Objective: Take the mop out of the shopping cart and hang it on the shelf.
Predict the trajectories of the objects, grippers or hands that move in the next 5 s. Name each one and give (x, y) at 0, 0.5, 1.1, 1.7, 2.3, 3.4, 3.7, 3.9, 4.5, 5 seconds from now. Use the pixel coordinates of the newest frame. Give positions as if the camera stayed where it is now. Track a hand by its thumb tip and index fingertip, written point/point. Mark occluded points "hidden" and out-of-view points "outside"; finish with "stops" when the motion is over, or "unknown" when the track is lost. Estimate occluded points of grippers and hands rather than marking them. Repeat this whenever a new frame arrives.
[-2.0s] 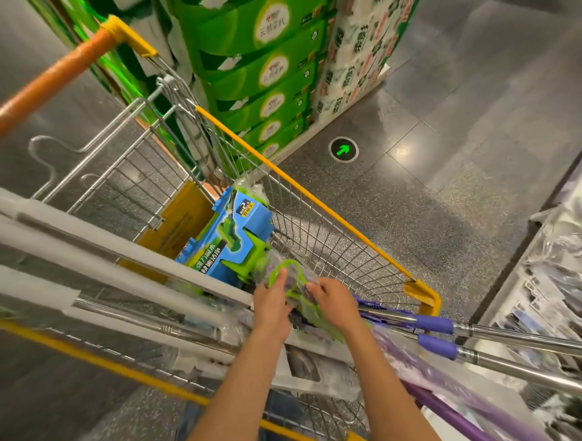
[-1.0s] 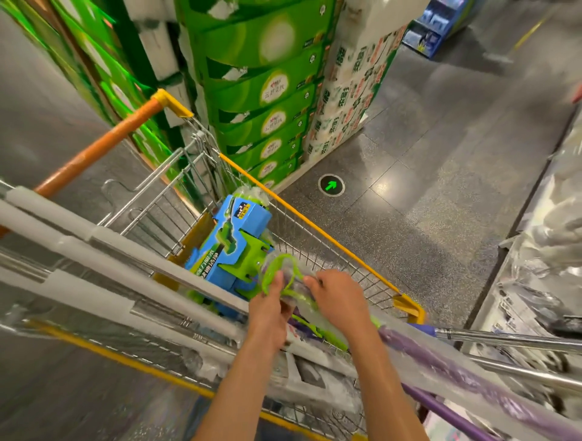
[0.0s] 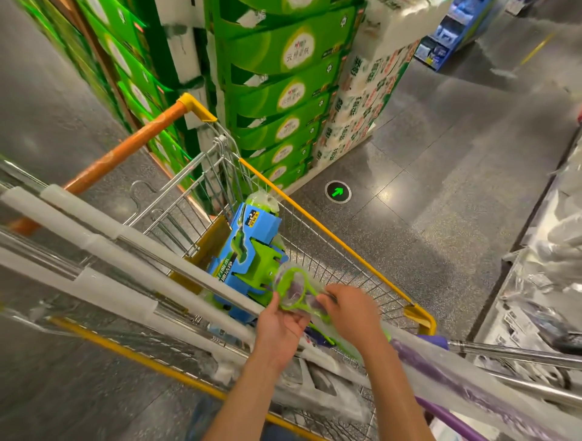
blue-green sponge mop with plastic-wrapped handle: (298, 291) (290, 301) (297, 277) (295, 276) (304, 262) (515, 394) outside hidden hidden hidden
left hand: (277, 293)/(300, 288) (270, 303)/(292, 296) (275, 280)/(299, 272) (277, 274)/(304, 269) (281, 261)/(311, 257) (472, 371)/(487, 337) outside unknown
right hand: (317, 294)/(332, 310) (303, 295)/(310, 316) (315, 275)/(325, 291) (315, 278)/(327, 295) (324, 260)/(337, 281) outside outside unknown

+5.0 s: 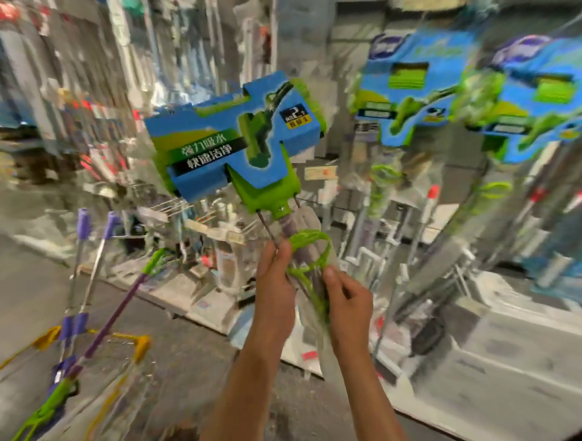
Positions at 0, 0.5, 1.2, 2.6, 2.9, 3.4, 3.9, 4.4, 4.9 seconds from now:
blue-green sponge mop with plastic-wrapped handle: (307, 255) (454, 273) (556, 262) (526, 216) (537, 220) (548, 207) (541, 202) (534, 203) (519, 192)
left hand: (286, 240)/(291, 230) (434, 255)/(428, 240) (559, 240)/(540, 218) (541, 130)/(538, 141) (551, 138)/(547, 147) (570, 124)/(553, 138) (561, 120)/(548, 131) (544, 124)/(535, 138) (530, 120)/(526, 131)
right hand: (324, 269)/(317, 272) (465, 295)/(469, 281) outside (574, 156)/(550, 160) outside/(569, 148) outside outside/(575, 136) (575, 124)/(562, 141) (558, 119)/(544, 136)

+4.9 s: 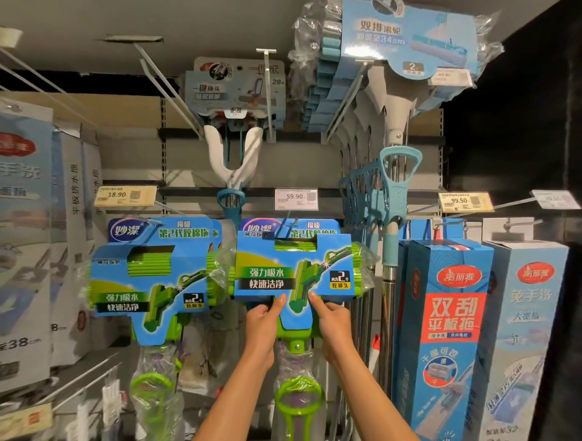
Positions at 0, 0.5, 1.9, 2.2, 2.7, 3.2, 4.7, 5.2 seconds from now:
blue-green sponge mop with plastic-wrapped handle: (298, 396) (307, 382) (312, 386) (301, 386) (296, 374) (293, 374) outside hidden
left hand: (285, 299)/(287, 310) (291, 297)/(293, 309) (286, 291)/(292, 302) (280, 289)/(286, 301) (278, 284)/(283, 295) (280, 296)/(282, 307) outside unknown
right hand: (307, 296)/(307, 312) (313, 297)/(310, 304) (316, 293)/(315, 296) (310, 294)/(309, 297) (304, 290)/(304, 295) (305, 303)/(300, 305) outside unknown

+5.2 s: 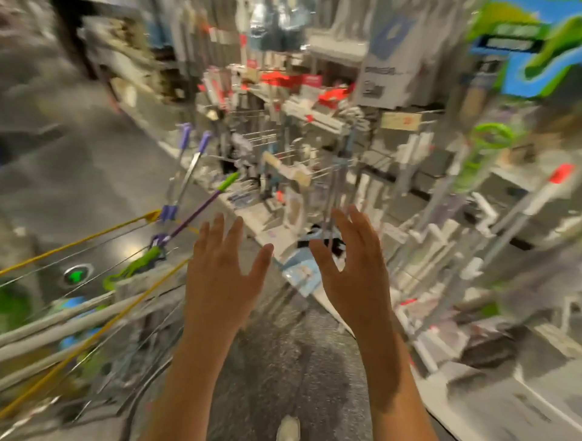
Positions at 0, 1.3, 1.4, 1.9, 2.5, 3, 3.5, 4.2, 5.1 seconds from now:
blue-green sponge mop with bare purple handle: (132, 268) (132, 268) (132, 268) (132, 268) (122, 271) (115, 271) (101, 265) (77, 249) (59, 219)
left hand: (268, 241)/(239, 215) (47, 216)/(42, 226) (58, 220)/(55, 232) (84, 242)/(90, 251) (113, 270)/(125, 261) (105, 268)/(120, 261) (102, 262)/(113, 258) (72, 267)/(84, 248) (53, 237)/(63, 221)
right hand: (314, 238)/(331, 204) (69, 197)/(93, 184) (80, 202)/(95, 187) (102, 218)/(106, 214) (123, 259)/(137, 266) (125, 265)/(136, 255) (111, 254)/(126, 245) (88, 234)/(107, 227) (76, 202)/(91, 204)

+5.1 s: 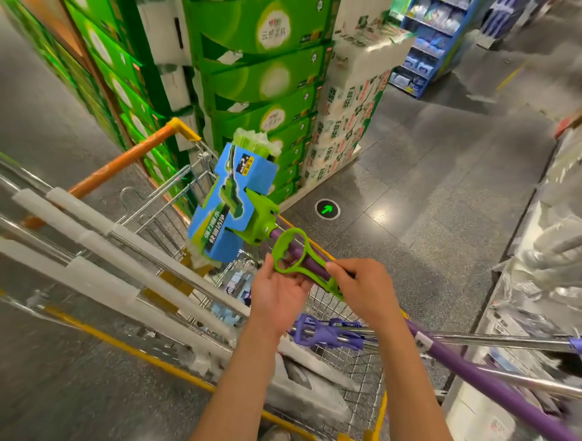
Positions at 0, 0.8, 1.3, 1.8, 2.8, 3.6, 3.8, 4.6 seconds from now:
blue-green sponge mop with bare purple handle: (295, 253) (441, 242) (530, 432) hidden hidden hidden hidden hidden
left hand: (272, 254)/(301, 250) (402, 216)/(418, 212) (503, 365)/(512, 280) unknown
right hand: (326, 262)/(330, 286) (473, 291)/(451, 322) outside unknown

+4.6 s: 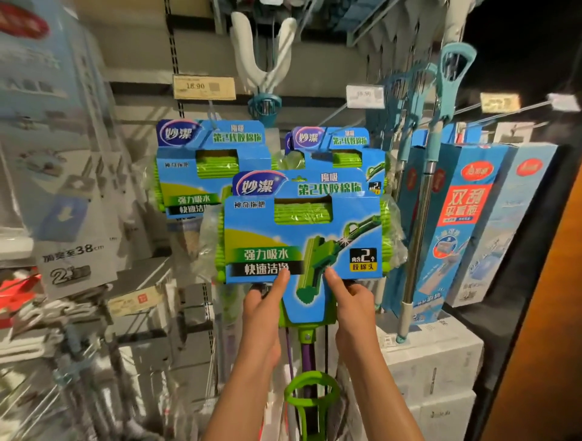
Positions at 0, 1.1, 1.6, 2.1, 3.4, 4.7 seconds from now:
blue-green sponge mop with bare purple handle: (311, 390) (388, 281) (385, 273) (381, 272) (363, 262) (356, 263)
left hand: (293, 270)/(278, 276) (362, 199)/(345, 217) (360, 191)/(343, 203) (350, 193)/(343, 201) (327, 187)/(327, 201) (329, 215)/(327, 218)
right hand: (324, 271)/(321, 276) (382, 200)/(373, 206) (380, 194)/(373, 200) (373, 193)/(370, 198) (358, 192)/(357, 197) (361, 216)/(352, 216)

